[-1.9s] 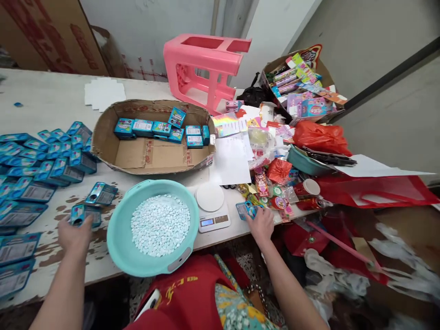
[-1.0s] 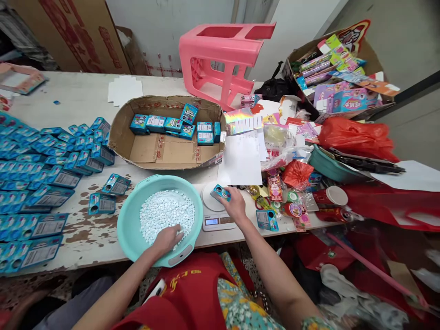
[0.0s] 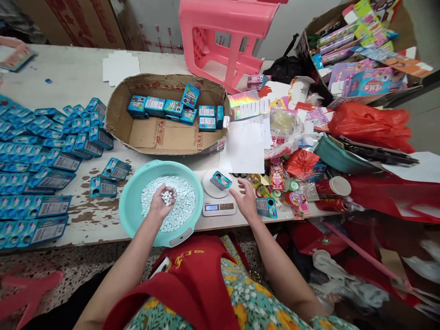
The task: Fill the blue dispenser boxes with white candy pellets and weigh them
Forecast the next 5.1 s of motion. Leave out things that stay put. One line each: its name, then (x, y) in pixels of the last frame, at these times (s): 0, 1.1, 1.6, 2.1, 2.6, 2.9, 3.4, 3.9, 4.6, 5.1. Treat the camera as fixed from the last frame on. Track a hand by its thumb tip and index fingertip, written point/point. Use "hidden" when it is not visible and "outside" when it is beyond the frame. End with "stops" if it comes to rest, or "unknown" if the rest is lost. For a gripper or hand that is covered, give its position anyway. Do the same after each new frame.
blue dispenser box: (221, 181) (184, 199) (224, 180) stops
blue dispenser box: (207, 123) (207, 123) (207, 123) (207, 122) (197, 127) (207, 185) (188, 230) (191, 225) (175, 211) (173, 211)
left hand: (167, 184)/(168, 191) (155, 173)/(162, 185) (168, 163)/(167, 158) (210, 130)/(211, 117) (200, 137)/(198, 118) (210, 202)/(203, 170) (170, 203)/(161, 195) (185, 211)/(181, 212) (149, 189)/(156, 188) (151, 186)/(153, 194)
right hand: (232, 190)/(237, 181) (180, 206)/(184, 193) (224, 184)/(228, 179) unknown

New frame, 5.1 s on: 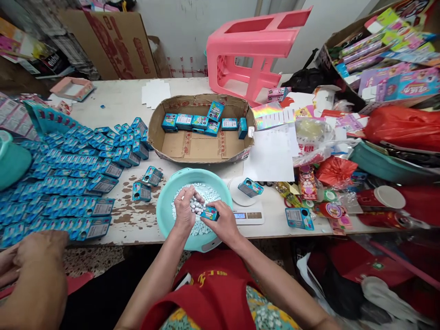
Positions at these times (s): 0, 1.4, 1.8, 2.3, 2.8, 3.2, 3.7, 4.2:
blue dispenser box: (209, 213) (207, 205) (226, 203) (218, 197) (206, 206) (204, 210) (207, 207) (208, 206)
left hand: (194, 187)/(195, 195) (195, 183)/(201, 193) (207, 198)/(208, 201) (208, 229)/(206, 226) (191, 195)/(190, 199) (186, 186)/(187, 192) (188, 182)/(191, 191) (192, 181)/(196, 194)
right hand: (204, 217)/(205, 207) (203, 211)/(204, 202) (220, 210)/(226, 199) (214, 199)/(221, 193) (204, 212)/(204, 204) (200, 214)/(201, 204) (204, 212)/(205, 202) (204, 211)/(205, 201)

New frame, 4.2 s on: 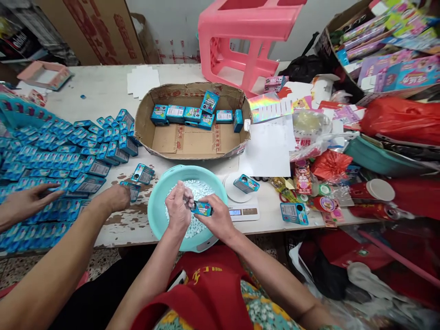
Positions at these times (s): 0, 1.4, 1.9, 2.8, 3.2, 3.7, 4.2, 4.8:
blue dispenser box: (246, 184) (246, 184) (246, 184) (246, 184) (246, 184) (250, 182) (212, 182) (206, 201)
blue dispenser box: (201, 209) (279, 229) (284, 226) (282, 221) (273, 226) (275, 237) (245, 184) (244, 184)
left hand: (183, 182)/(189, 196) (244, 182)/(239, 181) (251, 180)/(251, 179) (231, 182)/(226, 178) (214, 189)/(209, 191) (245, 183)/(246, 182) (210, 189)/(210, 186) (176, 187)/(190, 194)
right hand: (198, 212)/(198, 202) (288, 231)/(290, 224) (295, 228)/(296, 222) (292, 221)/(293, 215) (278, 226)/(283, 220) (276, 235)/(283, 229) (247, 186)/(253, 179) (202, 210)/(204, 199)

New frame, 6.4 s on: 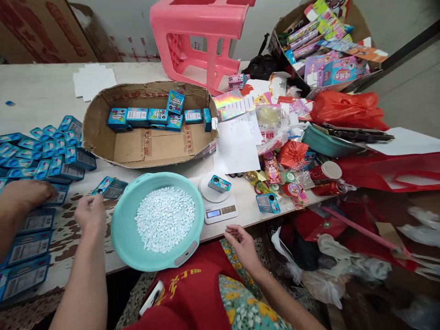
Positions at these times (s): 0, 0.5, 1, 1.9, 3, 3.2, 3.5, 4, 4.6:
blue dispenser box: (219, 184) (221, 185) (205, 202) (176, 215) (220, 183) (220, 183) (220, 183) (220, 183) (165, 172)
blue dispenser box: (207, 119) (207, 119) (207, 119) (207, 119) (205, 115) (198, 124) (177, 147) (232, 228) (253, 228)
left hand: (104, 194)/(102, 201) (179, 225)/(174, 227) (164, 223)/(165, 229) (132, 192)/(143, 207) (212, 121)/(204, 114) unknown
right hand: (227, 233)/(227, 228) (217, 189)/(223, 181) (202, 209)/(207, 197) (172, 227)/(174, 212) (252, 210)/(252, 204) (253, 204)/(252, 198) (247, 205)/(248, 197) (234, 229)/(236, 216) (261, 223)/(256, 218)

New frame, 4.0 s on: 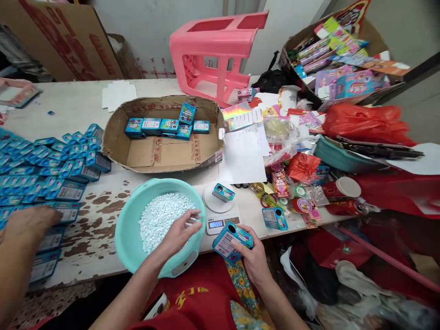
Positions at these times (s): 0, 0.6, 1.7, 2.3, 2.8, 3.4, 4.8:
blue dispenser box: (223, 192) (171, 177) (103, 199) stops
blue dispenser box: (232, 240) (255, 243) (198, 250) (197, 255) (201, 240) (166, 232) (162, 228)
left hand: (202, 225)/(204, 214) (170, 186)/(163, 175) (189, 216)/(188, 209) (179, 238)/(168, 228) (176, 226)/(176, 228) (142, 210)/(145, 214) (144, 202)/(148, 208)
right hand: (234, 241)/(237, 228) (264, 238)/(259, 232) (201, 243)/(202, 237) (198, 245)/(202, 238) (199, 244)/(207, 227) (163, 237)/(165, 226) (160, 234)/(160, 223)

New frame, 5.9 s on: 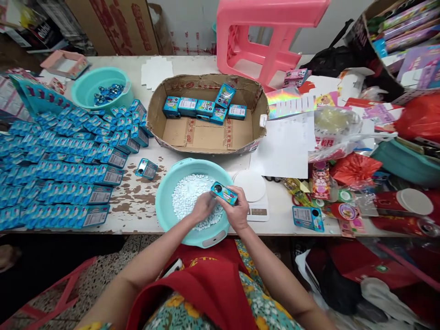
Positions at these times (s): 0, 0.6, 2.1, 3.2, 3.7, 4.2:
blue dispenser box: (224, 193) (212, 192) (206, 203) (257, 185) stops
left hand: (218, 200)/(218, 199) (198, 214)/(196, 215) (191, 177)/(192, 185) (208, 220)/(207, 218) (199, 188)/(202, 194) (197, 180)/(196, 188)
right hand: (221, 197)/(228, 188) (208, 197)/(213, 188) (200, 209)/(202, 198) (279, 196)/(281, 192) (282, 205)/(282, 202) (255, 189)/(262, 180)

